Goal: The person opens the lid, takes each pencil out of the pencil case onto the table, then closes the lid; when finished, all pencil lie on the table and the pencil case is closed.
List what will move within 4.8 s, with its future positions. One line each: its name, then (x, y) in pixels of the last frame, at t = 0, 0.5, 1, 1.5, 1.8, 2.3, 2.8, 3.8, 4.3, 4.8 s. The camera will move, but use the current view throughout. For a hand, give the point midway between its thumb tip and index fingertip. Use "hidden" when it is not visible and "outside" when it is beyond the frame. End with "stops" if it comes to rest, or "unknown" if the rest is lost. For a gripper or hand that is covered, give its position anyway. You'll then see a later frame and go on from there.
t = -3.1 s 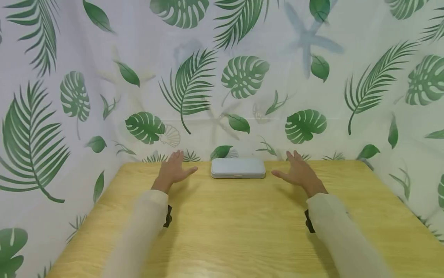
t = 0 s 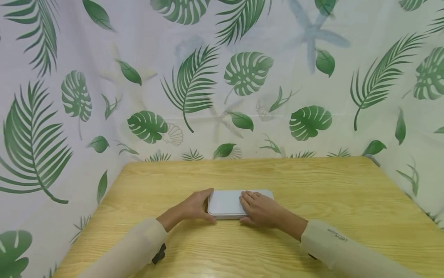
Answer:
pale blue pencil case: (239, 204) (239, 204) (239, 204) (241, 201) (242, 196) stops
teal pencil: hidden hidden hidden hidden hidden hidden hidden (234, 198) (234, 198) (263, 175)
right hand: (245, 203) (246, 203) (246, 201) (246, 181) (245, 171) (244, 167) (255, 177) (258, 195) (258, 194) (273, 182)

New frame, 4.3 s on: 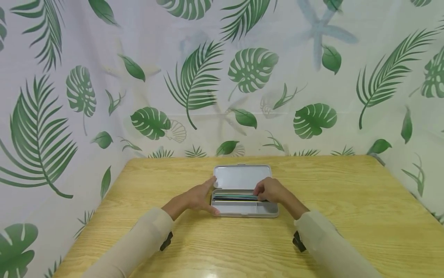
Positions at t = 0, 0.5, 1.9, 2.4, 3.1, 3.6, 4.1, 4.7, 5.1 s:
teal pencil: (237, 195) (267, 173) (306, 191) stops
dark pencil: hidden hidden hidden hidden (239, 198) (251, 182) (296, 179) (312, 193) (313, 194)
right hand: (261, 192) (276, 180) (303, 190) (267, 189) (262, 195) (271, 187) (295, 182) (311, 194) (311, 193)

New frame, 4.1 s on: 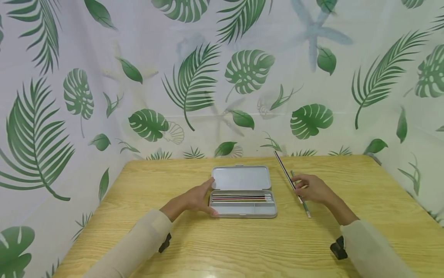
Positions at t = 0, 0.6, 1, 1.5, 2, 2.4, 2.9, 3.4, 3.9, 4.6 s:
dark pencil: (289, 178) (306, 192) (307, 192) (298, 190) stops
black pencil: hidden hidden hidden hidden hidden (231, 194) (238, 180) (279, 170) (307, 186) (309, 193)
right hand: (293, 182) (308, 194) (308, 193) (267, 184) (258, 190) (257, 192) (263, 184) (287, 175) (310, 187) (311, 191)

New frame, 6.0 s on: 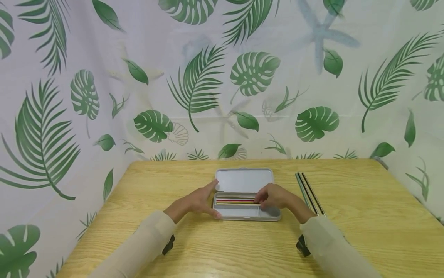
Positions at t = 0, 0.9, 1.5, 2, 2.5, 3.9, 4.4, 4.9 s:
gold pencil: hidden (251, 185) (308, 188) (320, 193) (321, 197) stops
right hand: (262, 200) (271, 188) (306, 185) (323, 192) (322, 194) (261, 194) (261, 196) (263, 198)

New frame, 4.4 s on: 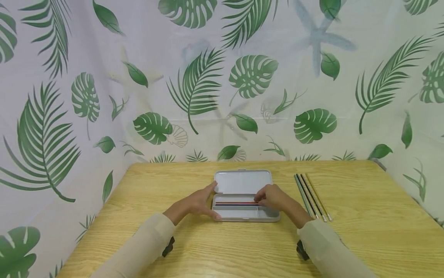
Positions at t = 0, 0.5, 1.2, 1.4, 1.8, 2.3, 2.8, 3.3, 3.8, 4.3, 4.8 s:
yellow pencil: hidden hidden hidden hidden hidden hidden (238, 204) (248, 187) (291, 176) (322, 193) (326, 198)
right hand: (260, 197) (262, 199) (261, 200) (262, 199) (262, 199) (260, 200) (261, 199) (266, 188) (294, 180) (319, 186) (327, 194)

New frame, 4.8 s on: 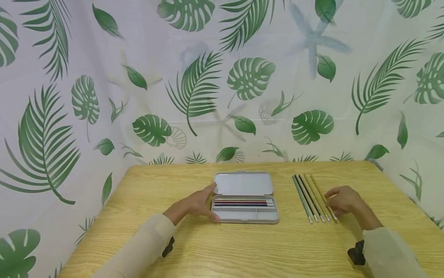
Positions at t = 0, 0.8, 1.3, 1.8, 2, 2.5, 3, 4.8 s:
dark blue pencil: (240, 205) (240, 205) (240, 205) (237, 207) (237, 206) (239, 200) (264, 184) hidden
right hand: (325, 195) (288, 184) (265, 197) (262, 201) (261, 202) (263, 197) (282, 190) unknown

